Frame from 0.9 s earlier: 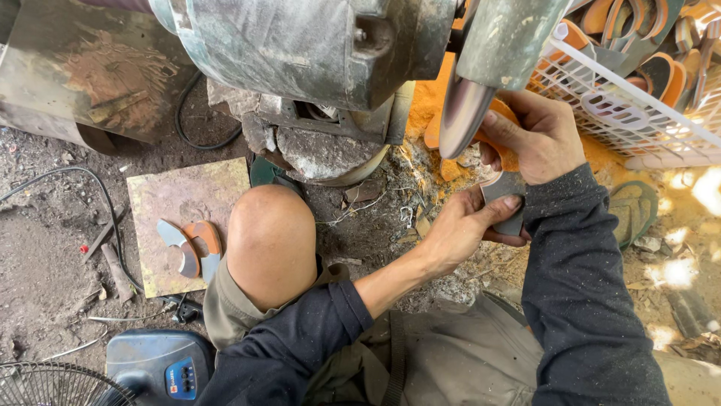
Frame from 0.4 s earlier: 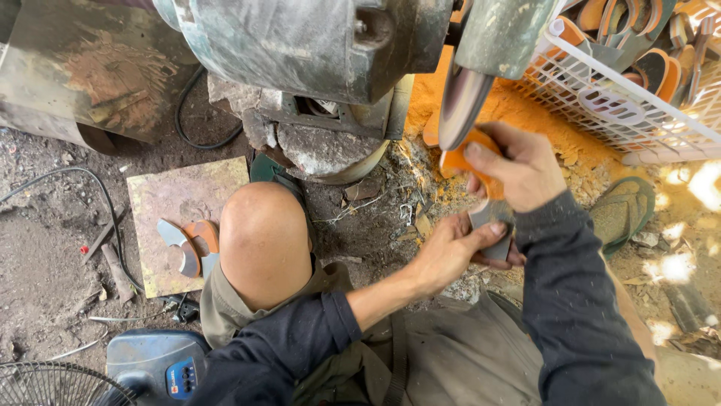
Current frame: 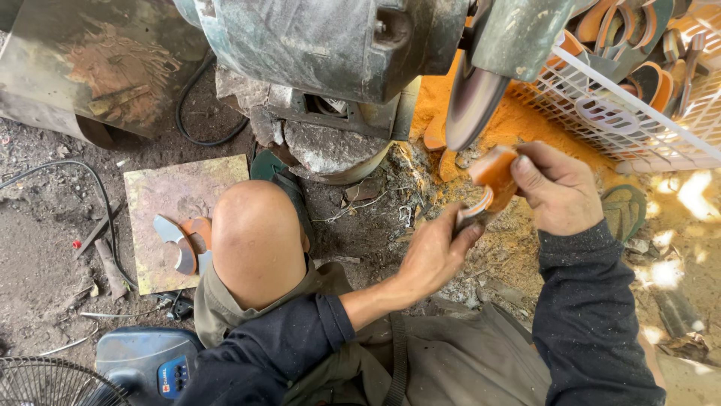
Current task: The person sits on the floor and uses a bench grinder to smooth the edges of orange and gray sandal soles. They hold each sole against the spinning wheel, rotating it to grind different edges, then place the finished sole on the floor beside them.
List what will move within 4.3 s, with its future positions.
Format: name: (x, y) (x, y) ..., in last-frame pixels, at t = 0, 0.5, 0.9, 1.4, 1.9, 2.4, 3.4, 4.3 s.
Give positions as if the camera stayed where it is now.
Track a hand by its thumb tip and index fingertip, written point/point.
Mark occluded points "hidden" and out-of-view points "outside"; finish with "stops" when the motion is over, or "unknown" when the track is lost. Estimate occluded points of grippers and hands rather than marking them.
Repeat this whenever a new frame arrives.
orange and gray curved piece (orange handle, gray blade): (491, 186) (489, 167) (488, 174) (496, 175) (491, 180) (483, 183) (479, 174) (480, 164)
left hand: (477, 230)/(472, 218) (489, 205)/(471, 170) (519, 197)/(512, 195) (521, 206)/(522, 191) (513, 223)/(511, 234) (504, 226)/(492, 225) (493, 213)/(484, 224) (492, 190)/(483, 198)
right hand: (525, 162)/(508, 157) (508, 159)/(505, 127) (499, 158)/(491, 127) (503, 148)/(492, 126) (498, 148)/(491, 122) (497, 149)/(495, 121) (497, 136)/(505, 107) (504, 113)/(511, 95)

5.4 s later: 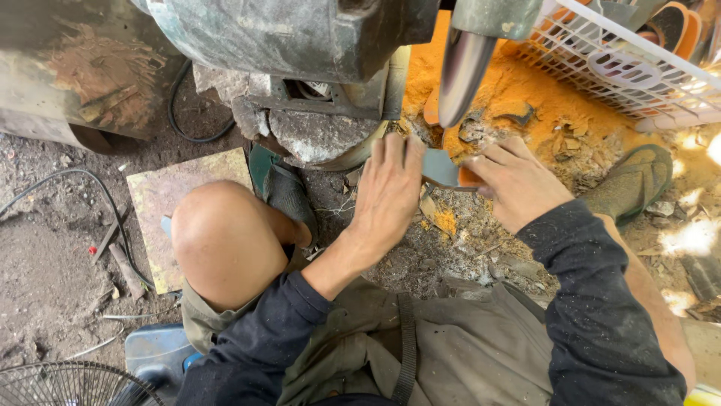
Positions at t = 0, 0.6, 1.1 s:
orange and gray curved piece (orange handle, gray blade): (453, 171) (485, 114) (481, 101)
left hand: (406, 167)/(412, 139) (471, 145)/(478, 148) (468, 128)/(474, 131)
right hand: (484, 193)/(470, 165) (530, 92)/(510, 98) (527, 84)/(506, 92)

